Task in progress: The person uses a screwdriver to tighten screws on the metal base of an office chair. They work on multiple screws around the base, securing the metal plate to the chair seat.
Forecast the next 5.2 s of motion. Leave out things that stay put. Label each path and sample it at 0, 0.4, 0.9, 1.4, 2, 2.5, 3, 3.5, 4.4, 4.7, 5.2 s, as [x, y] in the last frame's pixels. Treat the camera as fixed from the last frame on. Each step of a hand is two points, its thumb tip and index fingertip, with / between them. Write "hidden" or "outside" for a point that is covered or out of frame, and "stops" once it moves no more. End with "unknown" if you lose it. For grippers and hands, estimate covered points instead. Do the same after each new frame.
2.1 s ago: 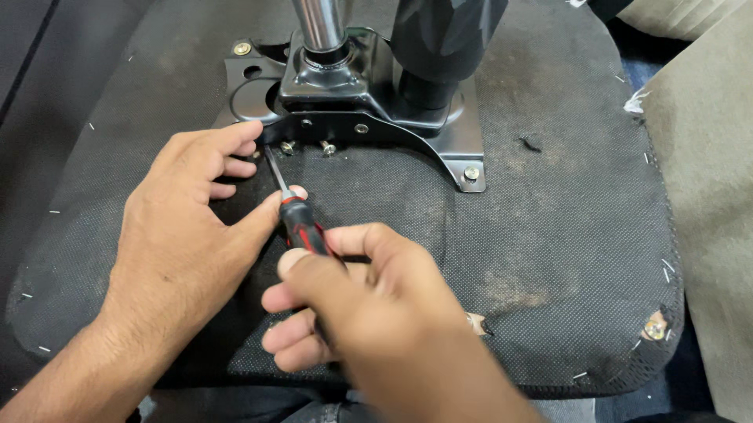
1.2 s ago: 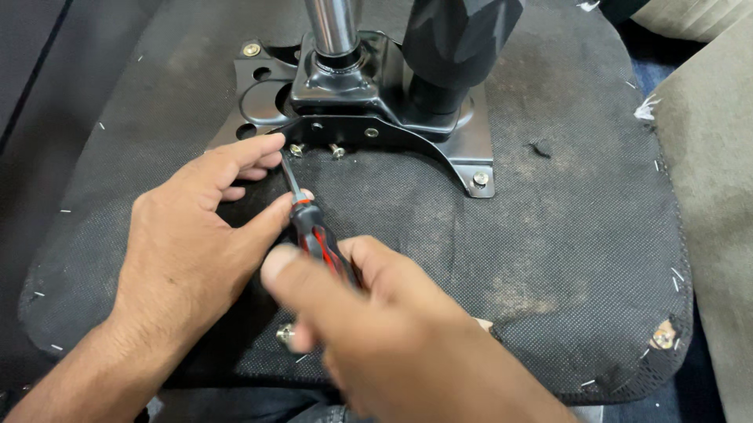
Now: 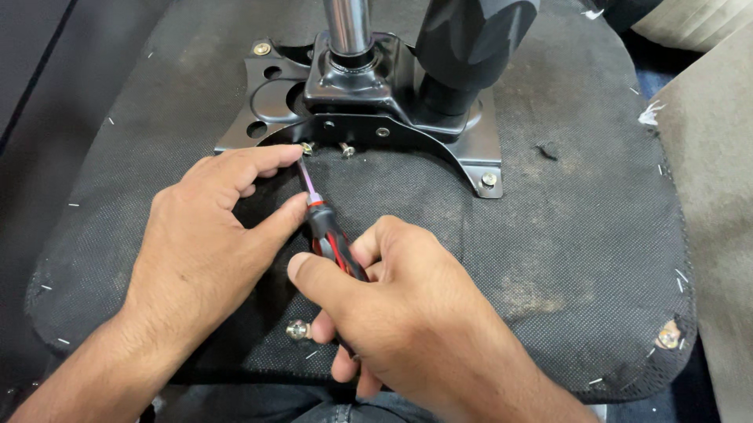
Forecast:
red and black screwdriver: [332, 242] [323, 235] [320, 257] [305, 247] [292, 265] [302, 268] [315, 253] [300, 257] [305, 258] stops
left hand: [306, 201]/[291, 151] [295, 194]/[296, 165] [299, 186]/[297, 173] [300, 180]/[290, 187] [312, 188]/[307, 198] [307, 182]/[302, 191] [308, 183]/[305, 186] [302, 175]/[302, 191] [299, 181]/[301, 190] [304, 183]/[302, 191] [301, 180]/[298, 201]
right hand: [295, 265]/[339, 292] [309, 259]/[339, 295] [308, 295]/[360, 311] [302, 325]/[301, 301] [303, 295]/[317, 301] [274, 302]/[323, 262] [294, 280]/[311, 271] [265, 296]/[311, 234] [298, 286]/[310, 257] [277, 287]/[315, 245] [285, 287]/[310, 255]

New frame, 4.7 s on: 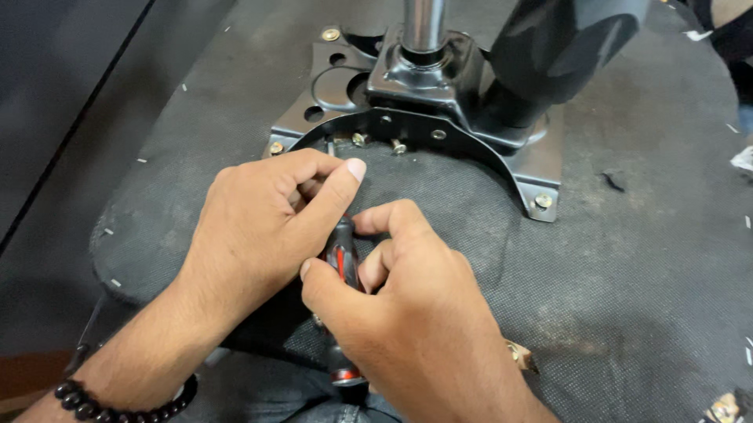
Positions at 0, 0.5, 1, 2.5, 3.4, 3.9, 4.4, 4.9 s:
red and black screwdriver: [341, 258] [340, 253] [338, 252] [345, 240] [356, 234] [352, 220] [354, 227] [366, 245]
left hand: [352, 174]/[347, 181] [349, 170]/[342, 190] [351, 172]/[341, 190] [334, 147]/[329, 147] [344, 155]/[340, 154] [339, 142]/[339, 146] [341, 150]/[338, 149] [351, 157]/[347, 150]
right hand: [312, 272]/[353, 236] [319, 274]/[346, 245] [319, 281]/[348, 242] [295, 251]/[341, 257] [321, 244]/[354, 227] [341, 228]/[335, 249] [339, 251]/[351, 239] [372, 230]/[336, 281]

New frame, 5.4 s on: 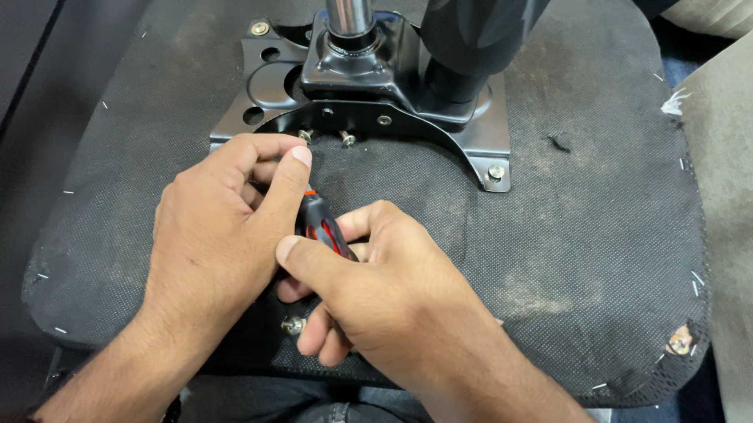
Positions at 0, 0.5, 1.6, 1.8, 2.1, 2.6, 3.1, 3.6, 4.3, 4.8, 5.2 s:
red and black screwdriver: [324, 233] [309, 224] [311, 256] [310, 226] [308, 234] [312, 229] [310, 255] [316, 226] [313, 218] [305, 247] [311, 239]
right hand: [293, 244]/[323, 255] [295, 240]/[301, 291] [318, 246]/[311, 309] [280, 241]/[303, 294] [284, 252]/[317, 265] [291, 249]/[326, 247] [292, 220]/[301, 274] [311, 243]/[325, 238] [302, 245]/[322, 267] [318, 284]/[317, 312] [299, 252]/[314, 290]

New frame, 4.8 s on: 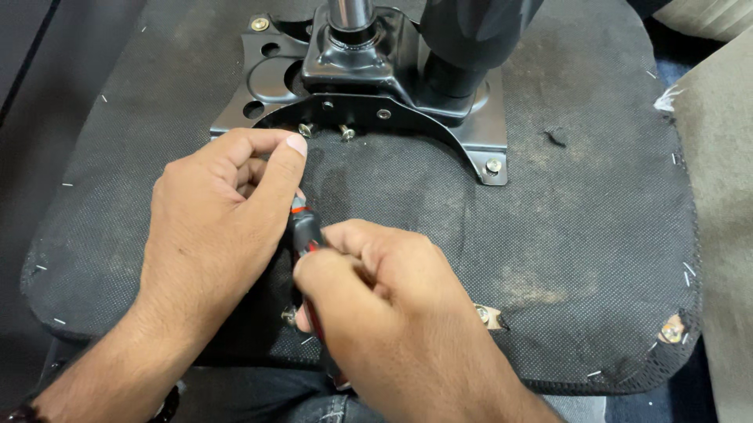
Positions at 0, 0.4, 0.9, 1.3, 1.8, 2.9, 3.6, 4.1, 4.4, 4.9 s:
red and black screwdriver: [306, 239] [313, 229] [308, 244] [307, 245] [305, 245] [308, 244] [312, 241] [324, 235] [311, 230] [315, 250]
left hand: [297, 144]/[301, 150] [300, 146]/[305, 153] [314, 153]/[311, 154] [305, 155]/[299, 141] [333, 166]/[301, 160] [300, 146]/[279, 164] [307, 149]/[287, 163] [309, 147]/[291, 167] [311, 150]/[298, 173] [311, 150]/[301, 187]
right hand: [320, 275]/[317, 304] [301, 242]/[315, 280] [281, 273]/[310, 300] [303, 251]/[310, 299] [300, 275]/[331, 332] [270, 302]/[334, 205] [335, 237]/[325, 263] [303, 259]/[318, 230] [317, 233]/[303, 265] [291, 285]/[292, 279]

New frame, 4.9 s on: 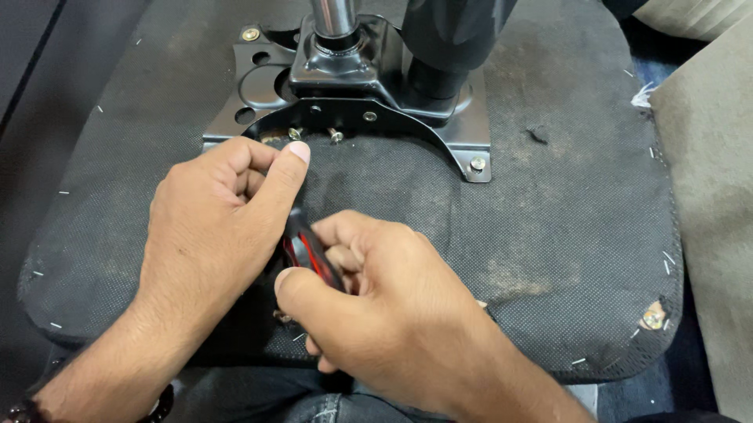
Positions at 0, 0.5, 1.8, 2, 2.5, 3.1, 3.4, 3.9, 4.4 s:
red and black screwdriver: [304, 248] [287, 250] [358, 261] [360, 260] [366, 258] [359, 269] [357, 268] [356, 270] [362, 270]
small metal screw: [294, 133] [294, 133] [301, 139] [306, 143] [315, 150] [293, 157] [277, 154] [278, 158] hidden
left hand: [300, 153]/[291, 189] [227, 127]/[254, 185] [317, 181]/[295, 143] [324, 187]/[316, 165] [304, 175]/[273, 152] [298, 164]/[287, 148] [286, 162]/[275, 133] [298, 166]/[282, 148] [296, 156]/[290, 143]
right hand: [280, 281]/[283, 277] [289, 297]/[291, 305] [346, 305]/[371, 273] [354, 302]/[369, 270] [356, 300]/[373, 268] [359, 317]/[363, 278] [365, 327]/[355, 288] [364, 325]/[362, 295] [365, 321]/[367, 295]

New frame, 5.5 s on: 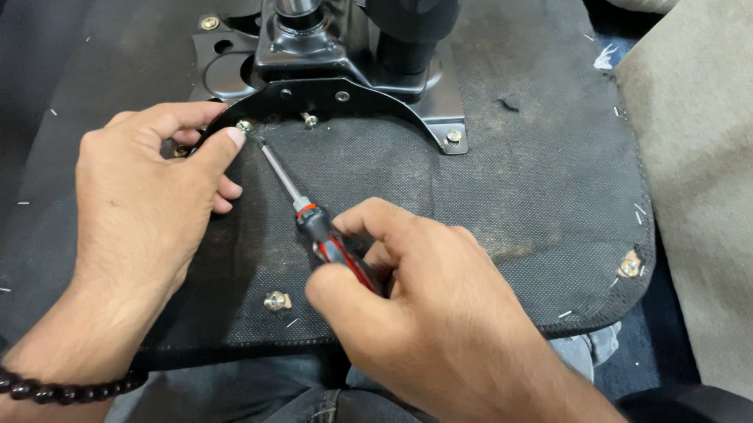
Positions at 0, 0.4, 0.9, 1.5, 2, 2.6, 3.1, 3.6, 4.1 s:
red and black screwdriver: [324, 239] [313, 231] [310, 234] [295, 224] [314, 223] [305, 227] [299, 230] [288, 230] [280, 235]
right hand: [332, 291]/[341, 270] [326, 275]/[335, 268] [297, 267]/[319, 234] [298, 251]/[316, 287] [310, 204]/[310, 272] [330, 201]/[292, 245] [266, 231]/[309, 233] [257, 247]/[312, 246] [303, 210]/[295, 291]

